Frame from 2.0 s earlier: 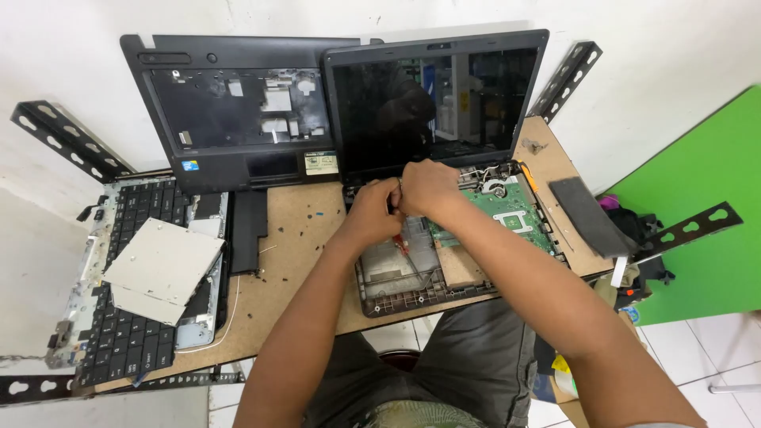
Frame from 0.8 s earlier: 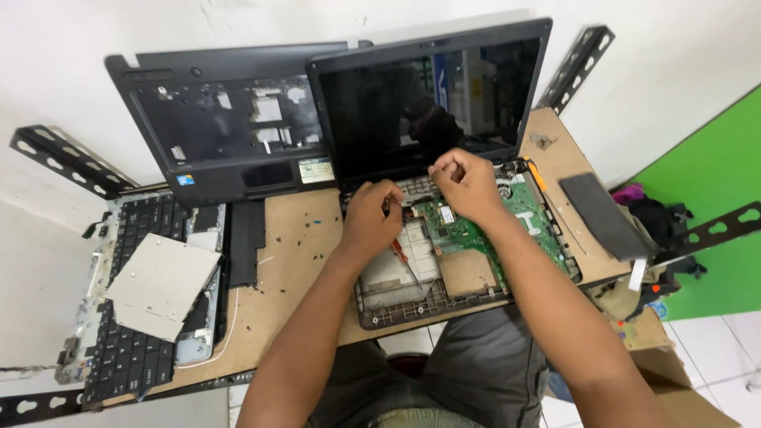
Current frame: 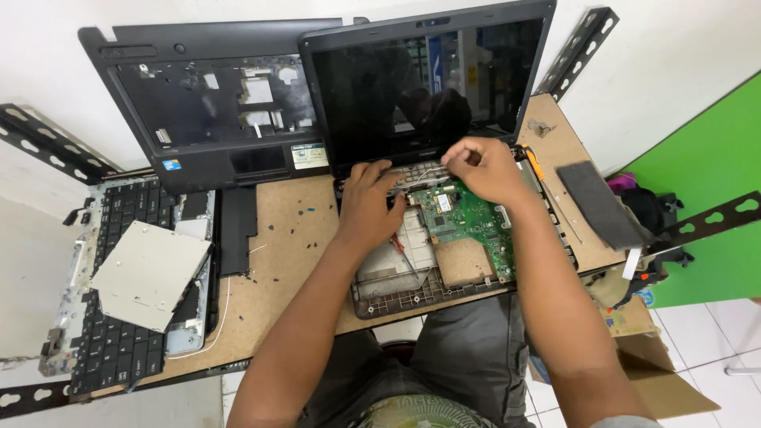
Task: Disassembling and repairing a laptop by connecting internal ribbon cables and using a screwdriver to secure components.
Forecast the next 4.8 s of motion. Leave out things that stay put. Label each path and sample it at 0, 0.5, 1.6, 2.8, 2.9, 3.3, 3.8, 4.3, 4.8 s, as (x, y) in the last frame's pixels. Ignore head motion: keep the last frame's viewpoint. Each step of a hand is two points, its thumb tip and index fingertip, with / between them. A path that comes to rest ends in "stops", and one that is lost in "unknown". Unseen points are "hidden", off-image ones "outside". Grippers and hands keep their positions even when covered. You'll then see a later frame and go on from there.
left hand: (399, 193)/(403, 178) (386, 185)/(389, 166) (381, 176)/(379, 170) (417, 199)/(414, 199) (425, 208)/(424, 210) (428, 214)/(431, 208) (428, 214)/(430, 202) (431, 218)/(432, 203) (428, 213)/(434, 204)
right hand: (451, 165)/(445, 162) (444, 175)/(443, 158) (443, 193)/(435, 187) (443, 214)/(441, 196) (444, 214)/(441, 196) (446, 211)/(442, 197) (447, 209)/(442, 194) (448, 208)/(442, 194) (441, 211)/(441, 196)

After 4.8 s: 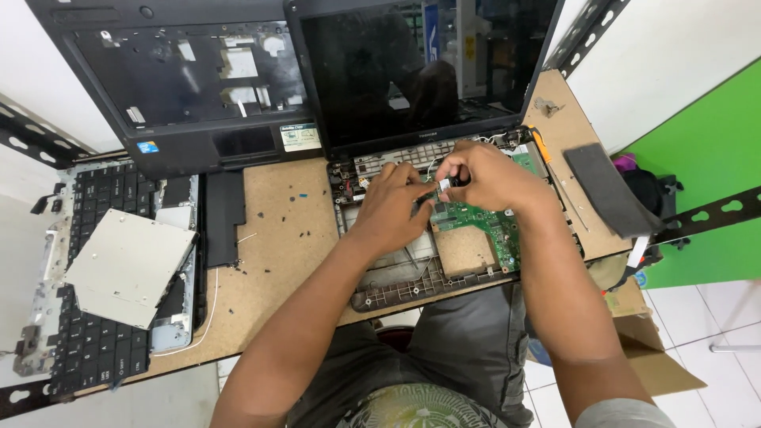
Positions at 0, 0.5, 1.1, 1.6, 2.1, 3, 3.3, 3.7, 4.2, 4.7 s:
left hand: (430, 200)/(436, 190) (430, 201)/(433, 192) (427, 199)/(432, 191) (426, 195)/(433, 190) (428, 195)/(434, 192) (421, 195)/(425, 196) (420, 196)/(422, 197) (427, 200)/(433, 201) (427, 207)/(434, 207) (427, 209)/(432, 210)
right hand: (444, 198)/(444, 182) (443, 198)/(444, 182) (443, 182)/(447, 174) (441, 188)/(443, 177) (442, 191)/(447, 180) (437, 194)/(449, 179) (435, 192)/(447, 178) (442, 191)/(451, 184) (453, 177)/(451, 180) (454, 177)/(454, 171)

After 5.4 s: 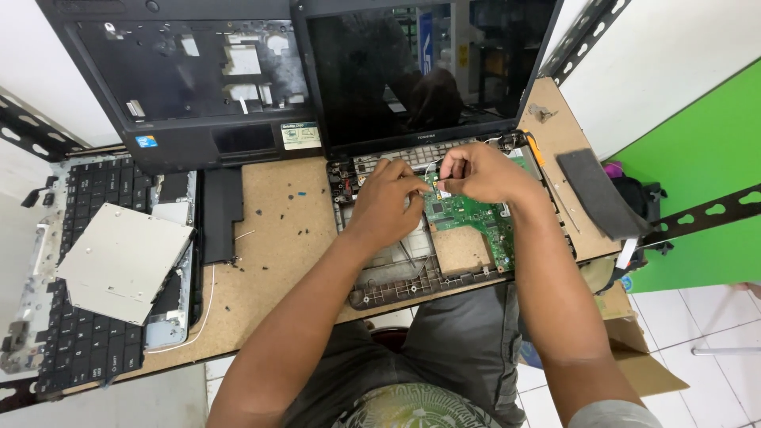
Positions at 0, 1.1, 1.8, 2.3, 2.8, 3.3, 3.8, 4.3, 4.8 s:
thin white antenna cable: (430, 172) (432, 171) (431, 171) (430, 170) (431, 172) (421, 182) stops
left hand: (415, 194)/(426, 195) (415, 194)/(427, 198) (422, 200)/(434, 199) (426, 207)/(436, 204) (419, 195)/(430, 201) (395, 175)/(411, 180) (380, 160)/(396, 162) (349, 172)/(365, 171) (361, 175)/(370, 161)
right hand: (442, 189)/(444, 181) (445, 189)/(451, 182) (444, 186)/(449, 179) (438, 190)/(448, 179) (437, 192)/(447, 180) (439, 196)/(447, 188) (452, 175)/(448, 178) (465, 150)/(442, 144) (412, 202)/(411, 190)

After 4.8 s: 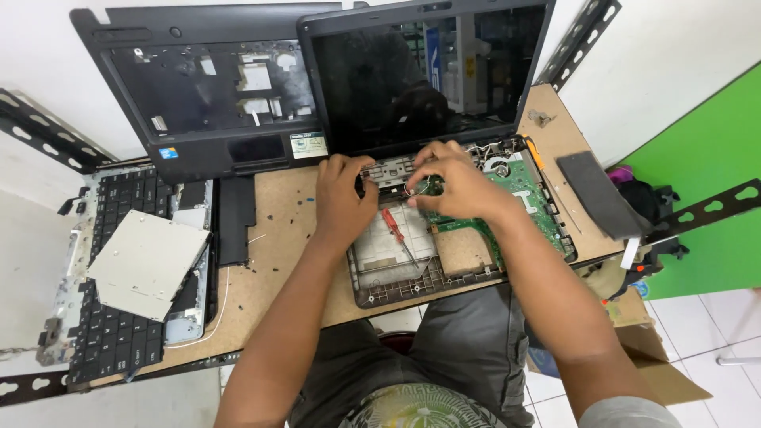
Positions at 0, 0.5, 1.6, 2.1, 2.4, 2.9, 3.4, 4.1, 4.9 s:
thin white antenna cable: (419, 187) (441, 139) (448, 164) (456, 161) (449, 165) (449, 167) (445, 170) (445, 179) (442, 177)
left hand: (365, 179)/(373, 166) (375, 175)/(377, 174) (416, 173)/(405, 196) (435, 163)/(427, 186) (438, 175)/(422, 192) (440, 184)/(439, 187) (432, 184)/(440, 182) (428, 185)/(437, 185) (425, 190)/(438, 181)
right hand: (413, 203)/(412, 192) (448, 132)/(446, 133) (473, 126)/(466, 119) (461, 135)/(456, 130) (455, 147)/(447, 139) (459, 145)/(450, 134) (452, 169)/(441, 162) (450, 181)/(444, 174) (446, 161)/(446, 148)

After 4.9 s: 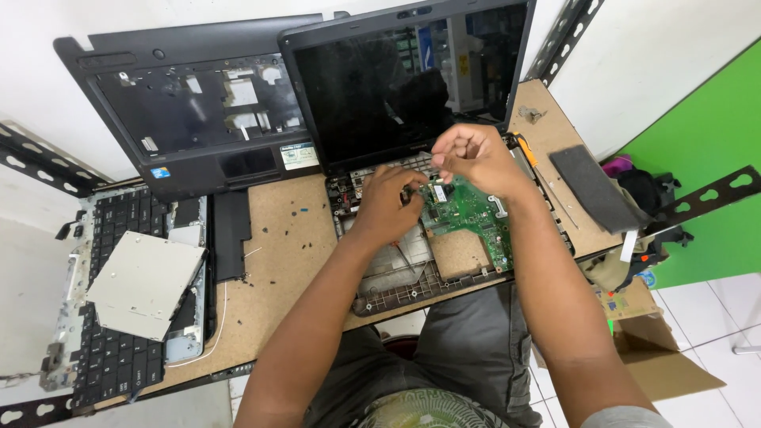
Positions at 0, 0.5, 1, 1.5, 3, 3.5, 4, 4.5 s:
thin white antenna cable: (433, 180) (426, 190) (429, 183) (434, 200) (441, 209) (447, 204) (444, 209) (441, 212)
left hand: (415, 194)/(428, 184) (436, 204)/(430, 198) (444, 210)/(422, 210) (432, 191)/(416, 165) (427, 192)/(433, 192) (429, 196)/(435, 195) stops
right hand: (434, 164)/(433, 151) (434, 177)/(430, 168) (430, 180)/(423, 175) (442, 172)/(438, 163) (448, 193)/(445, 186) (445, 168)/(443, 159) (443, 195)/(438, 191) (443, 198)/(438, 196)

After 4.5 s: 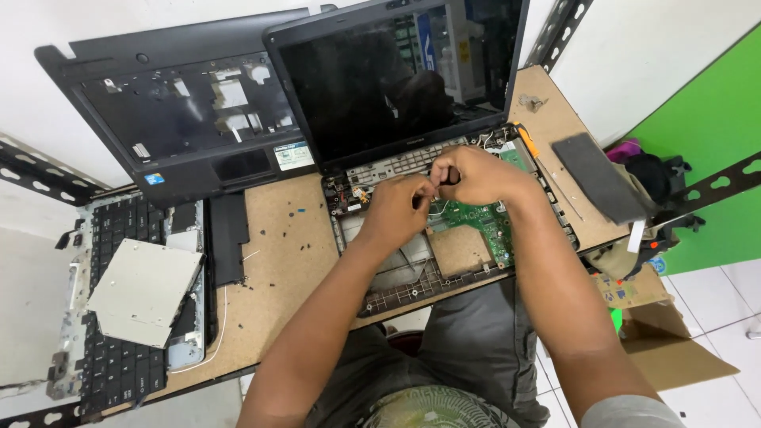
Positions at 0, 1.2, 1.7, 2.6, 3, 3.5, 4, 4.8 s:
thin white antenna cable: (439, 208) (440, 212) (440, 212) (440, 221) stops
left hand: (427, 197)/(432, 195) (427, 201)/(431, 183) (426, 199)/(429, 186) (423, 201)/(424, 194) (415, 212)/(419, 202) (412, 210)/(423, 207) (421, 213)/(422, 211) (397, 203)/(401, 209)

